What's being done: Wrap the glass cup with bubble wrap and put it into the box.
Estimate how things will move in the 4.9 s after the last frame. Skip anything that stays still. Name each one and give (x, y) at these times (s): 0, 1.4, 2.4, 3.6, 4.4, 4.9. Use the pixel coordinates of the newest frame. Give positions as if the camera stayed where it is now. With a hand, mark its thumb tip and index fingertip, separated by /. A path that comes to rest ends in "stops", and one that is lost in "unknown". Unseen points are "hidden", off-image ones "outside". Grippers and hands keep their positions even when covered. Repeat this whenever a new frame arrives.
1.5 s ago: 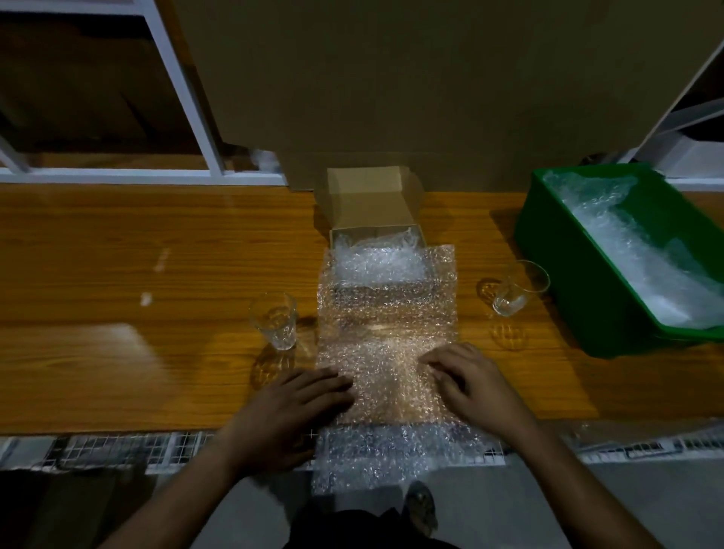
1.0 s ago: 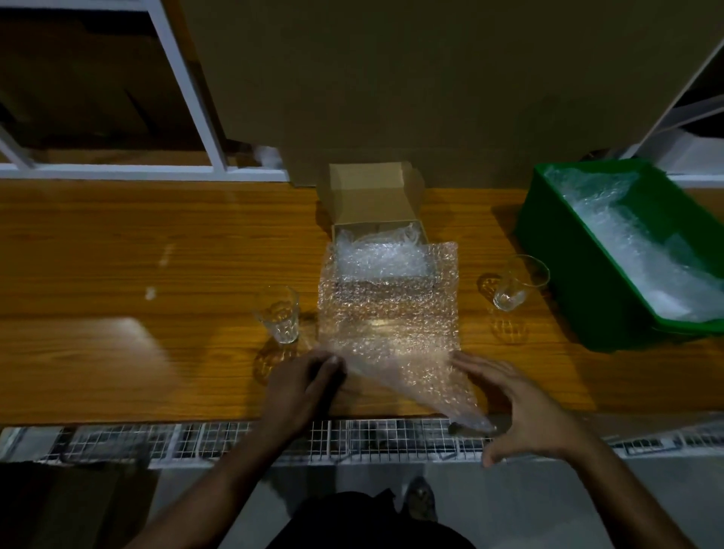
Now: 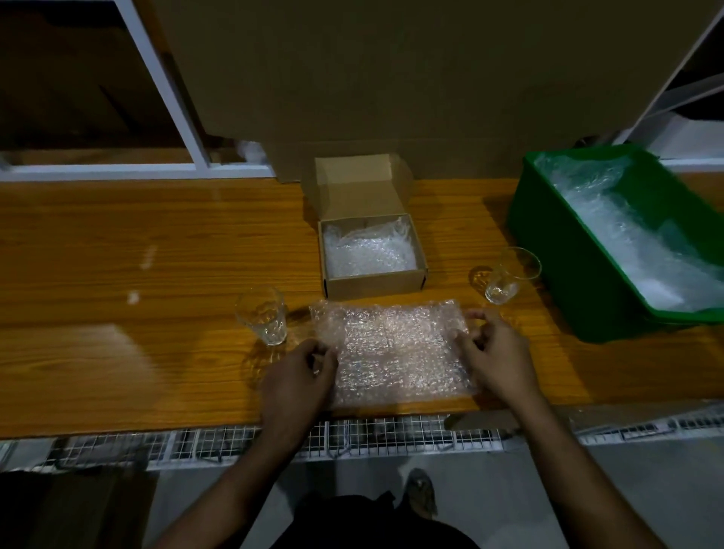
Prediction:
bubble wrap sheet: (395, 352) (401, 352) (393, 342) (401, 338) (387, 324) (364, 327)
left hand: (332, 346)/(330, 351) (334, 354)/(332, 340) (340, 375)/(345, 351) (366, 363)/(377, 334) (389, 327)/(394, 321) (354, 315)/(363, 310)
right hand: (454, 328)/(464, 314) (464, 352)/(470, 337) (450, 367)/(442, 346) (442, 354)/(430, 331) (394, 324)/(386, 306) (371, 321)/(363, 290)

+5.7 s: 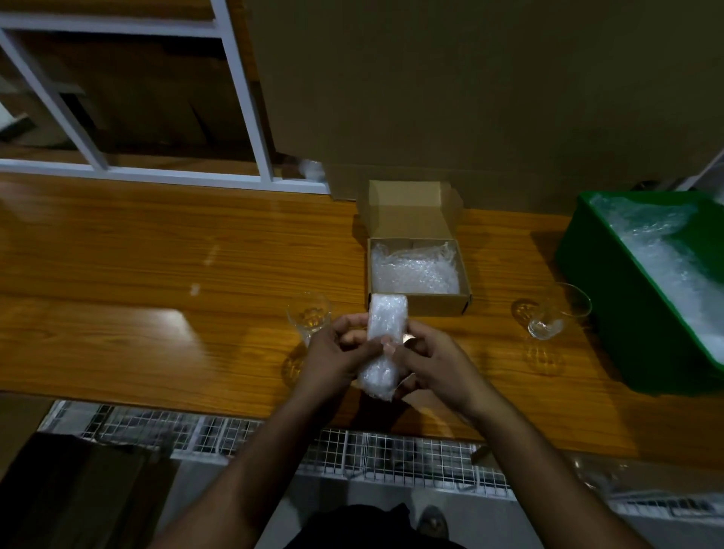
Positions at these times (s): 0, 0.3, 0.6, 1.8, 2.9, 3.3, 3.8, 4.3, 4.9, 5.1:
bubble wrap sheet: (385, 345) (382, 337) (362, 346) (315, 312) (317, 313) (318, 321) stops
left hand: (388, 344)/(376, 320) (367, 340)/(368, 318) (339, 339)/(347, 325) (321, 346)/(308, 321) (315, 345)/(305, 319) (317, 346)/(306, 319) (319, 346)/(307, 317) (324, 342)/(311, 317) stops
right hand: (387, 345)/(378, 327) (383, 339)/(382, 300) (366, 348)/(351, 329) (313, 295)/(297, 287) (341, 322)/(309, 309) (327, 342)/(303, 315) (327, 350)/(305, 318) (340, 329)/(317, 320) (331, 308)/(318, 303) (332, 317)/(315, 294)

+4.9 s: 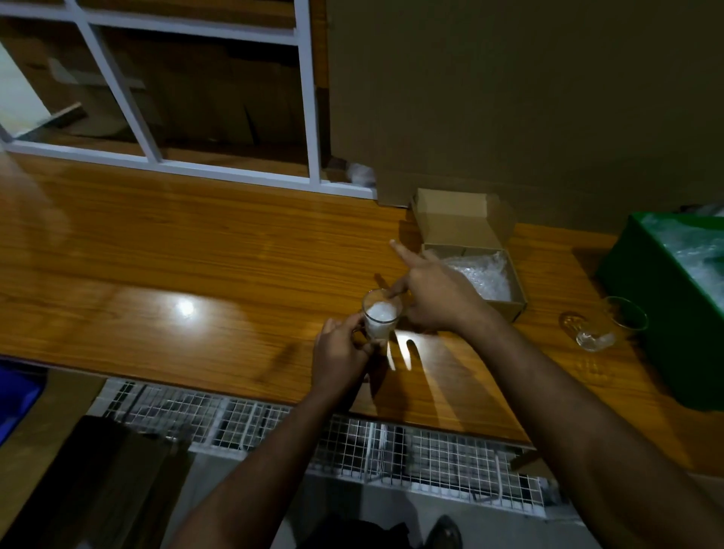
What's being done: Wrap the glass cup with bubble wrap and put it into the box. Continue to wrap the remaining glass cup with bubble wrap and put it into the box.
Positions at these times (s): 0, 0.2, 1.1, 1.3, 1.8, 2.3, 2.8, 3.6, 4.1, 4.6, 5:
bubble wrap sheet: hidden hidden hidden hidden (716, 316) outside (576, 298) (490, 384) (495, 389) (499, 387) (495, 371)
left hand: (385, 342)/(369, 317) (385, 342)/(370, 315) (424, 327)/(397, 283) (527, 318)/(517, 284) (641, 316)/(626, 280) (648, 310)/(633, 282) (538, 288)/(557, 302) (439, 425)/(466, 377) (445, 413)/(453, 395) (426, 364)/(438, 383) (440, 339)/(435, 350)
right hand: (400, 307)/(386, 302) (396, 316)/(379, 293) (520, 290)/(518, 253) (646, 279)/(649, 244) (698, 335)/(710, 323) outside (624, 292)/(618, 270) (531, 400)/(517, 368) (557, 470)/(536, 413) (561, 405)/(555, 401) (545, 374)/(557, 404)

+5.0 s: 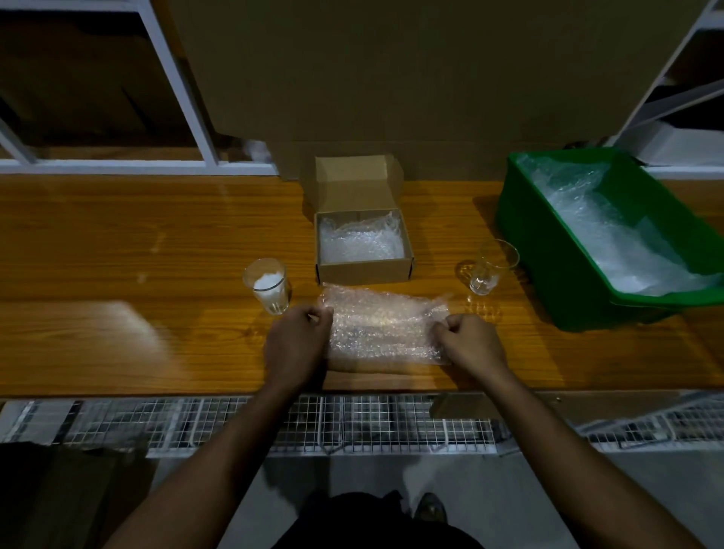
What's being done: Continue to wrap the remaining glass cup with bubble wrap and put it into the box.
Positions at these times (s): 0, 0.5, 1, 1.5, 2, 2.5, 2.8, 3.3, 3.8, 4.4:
bubble wrap sheet: (385, 327) (395, 328) (393, 340) (401, 342) (406, 329) (408, 333) (411, 334) (411, 335) (409, 332) (422, 326)
left hand: (326, 305)/(326, 316) (342, 307)/(328, 298) (343, 401)/(350, 347) (340, 335)/(342, 340) (349, 313)/(341, 299) (382, 327)/(379, 307) (393, 350)/(399, 332) (366, 334)/(368, 333) (376, 337)/(376, 327) (398, 334)/(390, 323)
right hand: (433, 322)/(444, 348) (438, 335)/(457, 343) (443, 399)/(435, 361) (461, 346)/(463, 357) (461, 329)/(476, 322) (423, 358)/(421, 321) (426, 356)/(424, 318) (459, 343)/(455, 344) (455, 347)/(439, 328) (446, 320)/(439, 317)

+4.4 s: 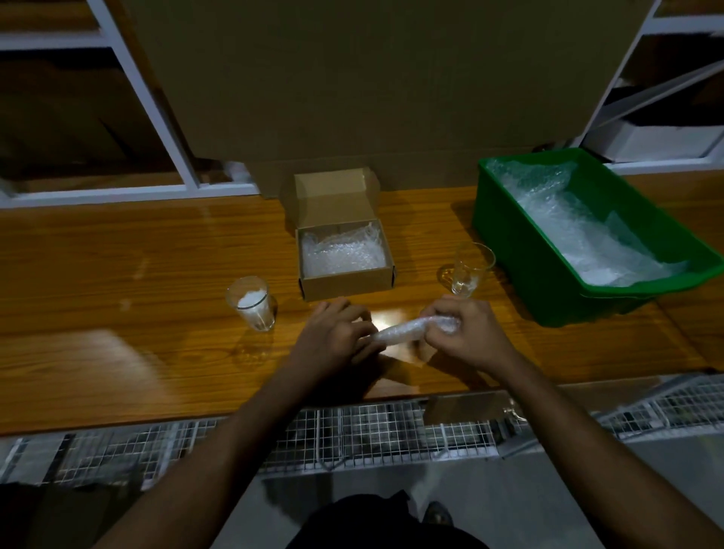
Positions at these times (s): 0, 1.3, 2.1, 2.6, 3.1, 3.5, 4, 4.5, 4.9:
clear glass cup: (252, 304) (252, 304) (252, 304) (250, 308) (249, 307) (246, 303) (245, 302) (251, 308) (320, 253)
bubble wrap sheet: (405, 332) (355, 344) (281, 334) (239, 282) (243, 296) (247, 292) (246, 290) (254, 295) (323, 237)
left hand: (383, 341)/(375, 331) (351, 337)/(353, 322) (259, 341)/(266, 316) (268, 323)/(238, 285) (264, 322)/(240, 282) (263, 319)/(234, 279) (257, 319)/(245, 298) (260, 319)/(248, 292) (283, 256)/(278, 237)
right hand: (427, 325)/(421, 322) (374, 313)/(358, 290) (292, 315)/(275, 322) (247, 291)/(226, 259) (246, 292)/(234, 277) (261, 274)/(252, 254) (243, 321)/(243, 289) (251, 339)/(261, 269) (307, 264)/(333, 226)

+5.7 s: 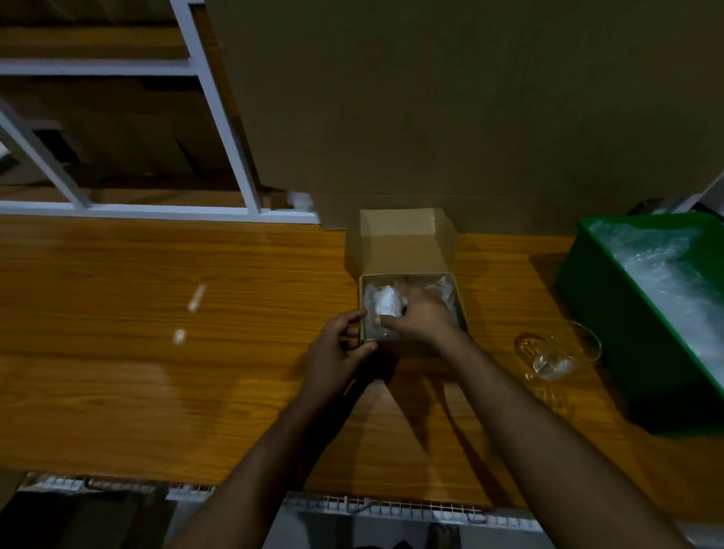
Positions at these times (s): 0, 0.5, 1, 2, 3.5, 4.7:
clear glass cup: (567, 351) (564, 354) (525, 370) (427, 382) (343, 378) (343, 378)
bubble wrap sheet: hidden (685, 302) (685, 302) (687, 305) (505, 395) (475, 419)
left hand: (373, 343)/(362, 309) (399, 371)/(394, 346) (460, 412)/(452, 366) (437, 430)/(408, 379) (397, 469)/(370, 424) (427, 428)/(425, 428)
right hand: (377, 318)/(396, 284) (545, 363)/(561, 345) (515, 384)/(534, 362) (695, 314)/(702, 306) (489, 419)/(498, 409) outside/(509, 488)

